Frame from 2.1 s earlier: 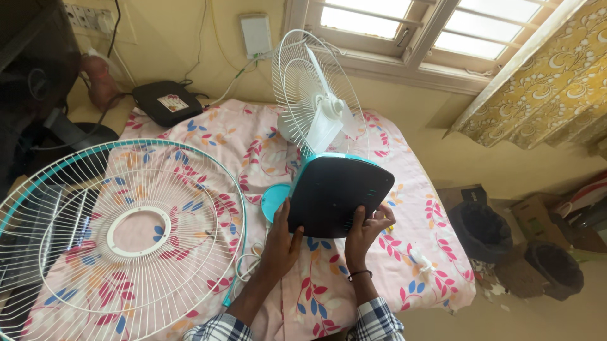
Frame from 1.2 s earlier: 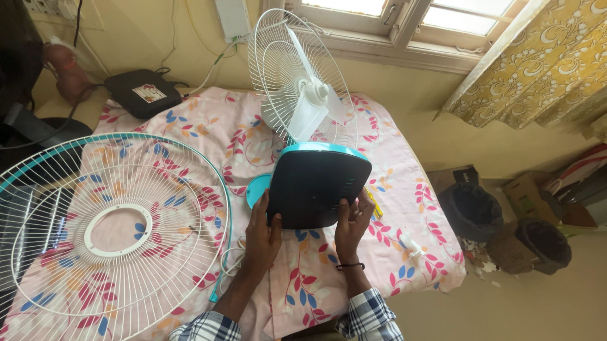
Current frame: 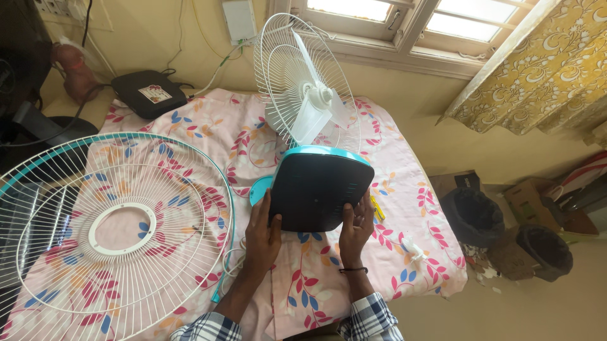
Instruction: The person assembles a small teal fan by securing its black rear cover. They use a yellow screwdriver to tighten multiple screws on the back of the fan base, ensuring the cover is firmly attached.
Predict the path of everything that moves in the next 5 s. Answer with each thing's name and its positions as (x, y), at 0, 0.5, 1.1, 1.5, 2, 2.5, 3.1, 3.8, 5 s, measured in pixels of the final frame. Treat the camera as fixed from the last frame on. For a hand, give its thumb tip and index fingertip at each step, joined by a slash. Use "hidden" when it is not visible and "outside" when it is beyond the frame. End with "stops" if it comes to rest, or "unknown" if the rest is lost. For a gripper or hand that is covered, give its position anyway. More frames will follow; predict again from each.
round teal cap: (262, 192) (262, 192) (262, 192) (262, 192) (262, 192) (262, 192) (250, 184) (241, 181) (241, 181)
left hand: (278, 214)/(267, 188) (277, 213)/(265, 190) (282, 217)/(263, 187) (303, 191)/(255, 148) (309, 186)/(295, 165) (296, 180)/(292, 170) (273, 205)/(262, 183) (296, 189)/(275, 153) (306, 195)/(285, 167)

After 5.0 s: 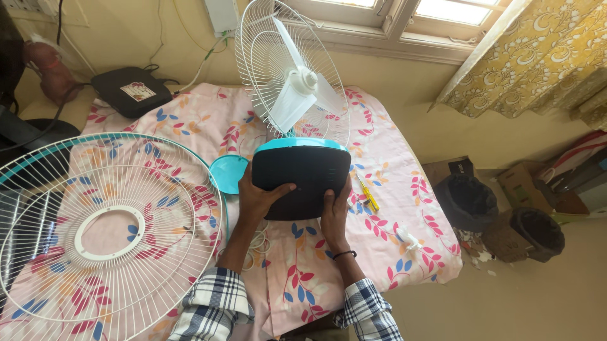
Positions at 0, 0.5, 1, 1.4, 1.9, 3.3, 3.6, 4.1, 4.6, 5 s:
right hand: (329, 188)/(347, 169) (369, 193)/(370, 188) (366, 205)/(368, 197) (350, 212)/(350, 209) (342, 216)/(342, 213) (348, 212)/(347, 208) (343, 216)/(342, 211) (343, 217)/(342, 212) (343, 219)/(343, 210) (341, 220)/(345, 199)

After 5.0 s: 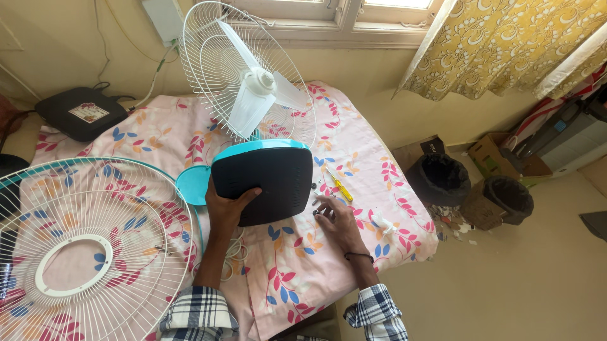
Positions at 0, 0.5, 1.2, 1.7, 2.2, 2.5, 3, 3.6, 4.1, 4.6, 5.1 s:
black fan base cover: (264, 186) (264, 185) (267, 185) (273, 184) (277, 182) (278, 181) (278, 182) (278, 181) (277, 184) (278, 183) (272, 188)
small black rubber foot with screw: (316, 212) (319, 206) (322, 196) (260, 178) (241, 168) (241, 167) (240, 167) hidden hidden hidden hidden
left hand: (260, 188)/(236, 165) (260, 188)/(235, 167) (260, 187)/(237, 168) (263, 187)/(238, 171) (262, 186)/(237, 171) (263, 186)/(238, 172) (263, 185)/(238, 168) (260, 184)/(237, 166) (262, 187)/(236, 170) (263, 187)/(231, 162) (237, 177)/(216, 144)
right hand: (317, 216)/(317, 195) (322, 210)/(322, 203) (330, 196)/(328, 195) (267, 177)/(267, 172) (244, 172)/(246, 170) (244, 172)/(244, 168) (243, 173)/(243, 169) (239, 170)/(240, 166) (243, 170)/(243, 166) (243, 170)/(240, 160) (243, 173)/(234, 161)

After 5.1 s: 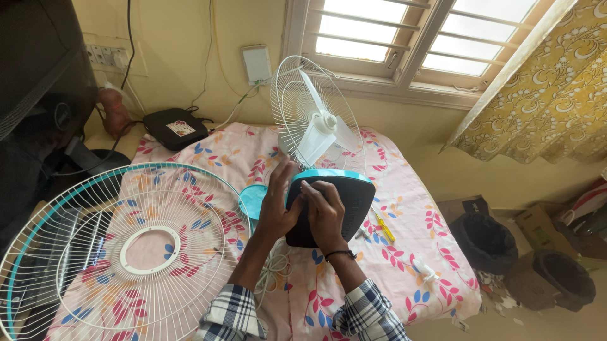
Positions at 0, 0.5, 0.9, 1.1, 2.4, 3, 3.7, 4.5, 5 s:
yellow screwdriver: (384, 227) (384, 227) (381, 222) (380, 222) (310, 208) (312, 209) (309, 210) (311, 211) (309, 207)
left hand: (301, 196)/(292, 165) (299, 189)/(310, 168) (301, 188)/(307, 170) (304, 189)/(308, 171) (303, 189)/(305, 170) (302, 189)/(304, 170) (303, 188)/(305, 165) stops
right hand: (308, 192)/(303, 180) (328, 207)/(325, 197) (383, 229)/(391, 220) (381, 232)/(386, 225) (315, 224)/(317, 206) (315, 211)/(319, 199) (308, 216)/(313, 202) (311, 217)/(316, 211) (309, 213)/(313, 205)

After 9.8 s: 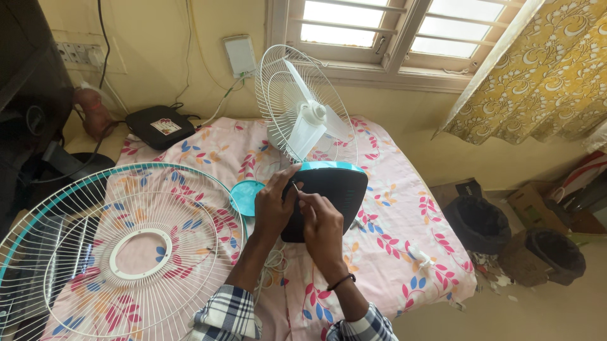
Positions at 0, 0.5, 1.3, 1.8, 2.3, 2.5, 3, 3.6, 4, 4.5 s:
yellow screwdriver: (300, 196) (304, 208) (302, 193) (306, 201) (309, 212) (308, 209) (304, 191) (310, 199) (315, 210) (312, 193)
right hand: (305, 201)/(301, 191) (317, 199)/(305, 195) (309, 216)/(304, 192) (310, 203)/(303, 195) (317, 203)/(306, 202) (307, 209)/(308, 206) (310, 213)/(305, 192) (321, 200)/(309, 192) (318, 204)/(314, 200) (313, 207)/(315, 194)

